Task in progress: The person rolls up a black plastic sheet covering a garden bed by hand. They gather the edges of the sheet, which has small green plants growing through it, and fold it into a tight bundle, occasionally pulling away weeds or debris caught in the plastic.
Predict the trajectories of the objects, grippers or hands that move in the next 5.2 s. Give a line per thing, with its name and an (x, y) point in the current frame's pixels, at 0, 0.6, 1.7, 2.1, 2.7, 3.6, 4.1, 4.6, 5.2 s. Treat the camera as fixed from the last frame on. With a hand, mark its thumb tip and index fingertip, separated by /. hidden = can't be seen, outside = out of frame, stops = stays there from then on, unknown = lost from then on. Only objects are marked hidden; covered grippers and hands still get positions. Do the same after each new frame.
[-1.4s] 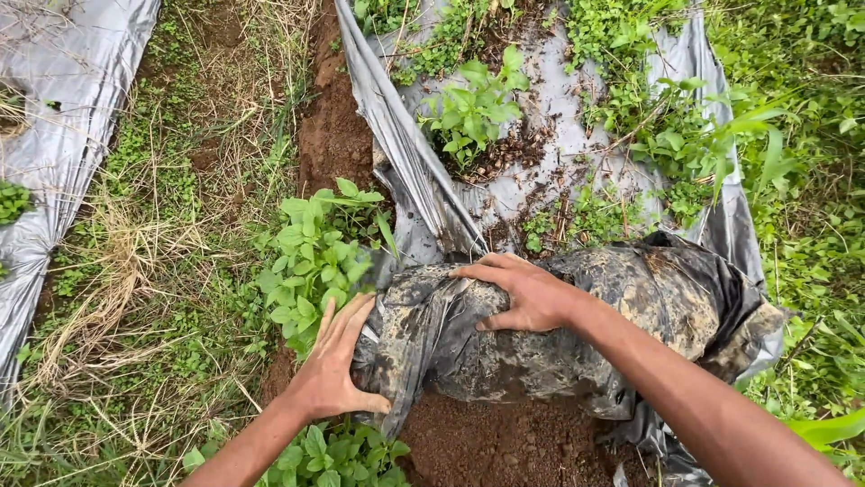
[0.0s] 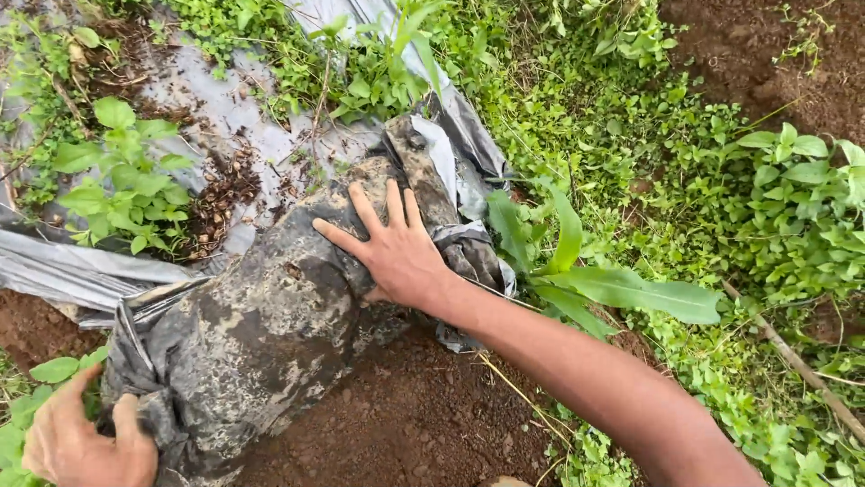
muddy black and silver plastic sheet roll: (291, 314) (286, 291) (268, 236) (297, 255) (310, 257) (277, 235) (263, 272) (227, 280) (234, 295)
left hand: (145, 398)/(103, 368) (319, 325)/(268, 240) (358, 241)/(328, 162) (406, 281)/(388, 233) (413, 286)/(396, 239) (380, 261)/(348, 176) (378, 259)/(348, 177) (361, 238)/(320, 168) (151, 306)/(144, 284)
right hand: (363, 311)/(314, 220) (431, 339)/(445, 297) (370, 183)/(352, 158) (445, 114)/(475, 112) (453, 115)/(449, 120) outside (305, 92)/(314, 66) (316, 129)/(323, 100) (322, 284)/(277, 194)

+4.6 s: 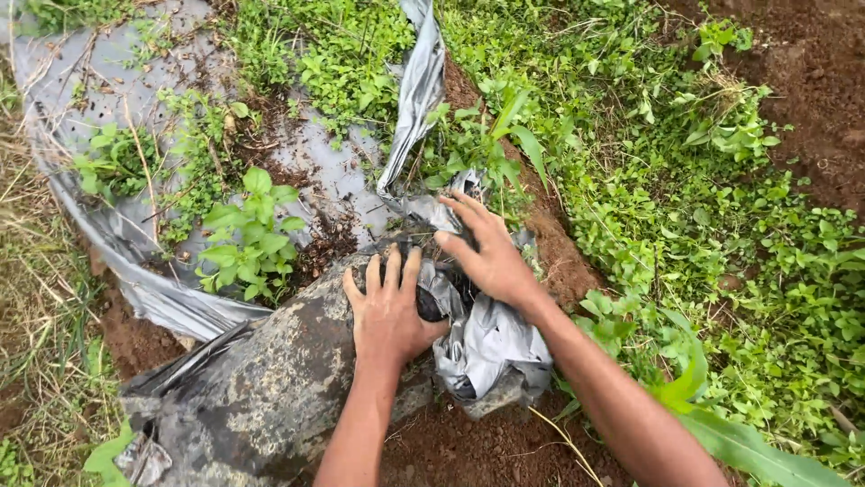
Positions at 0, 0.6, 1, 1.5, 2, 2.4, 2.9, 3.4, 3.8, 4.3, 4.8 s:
muddy black and silver plastic sheet roll: (331, 352) (329, 362) (312, 374) (297, 318) (285, 307) (285, 299) (295, 271) (260, 234) (279, 188) (258, 148) (259, 112)
left hand: (450, 322)/(421, 249) (263, 367)/(260, 345) outside/(159, 472) (174, 351)/(116, 328) (185, 308)/(168, 349) (182, 304)/(181, 337) (177, 282)/(177, 322) (106, 253)/(63, 252) (309, 231)/(249, 152) (282, 154)/(245, 121) (248, 104)/(226, 79)
right hand: (440, 231)/(442, 198) (406, 360)/(380, 269) (405, 337)/(385, 257) (395, 297)/(397, 234) (338, 279)/(361, 206) (335, 286)/(339, 236) (377, 276)/(320, 207) (330, 201)/(303, 158) (297, 155)/(286, 125) (314, 172)/(268, 94) (289, 139)/(256, 69)

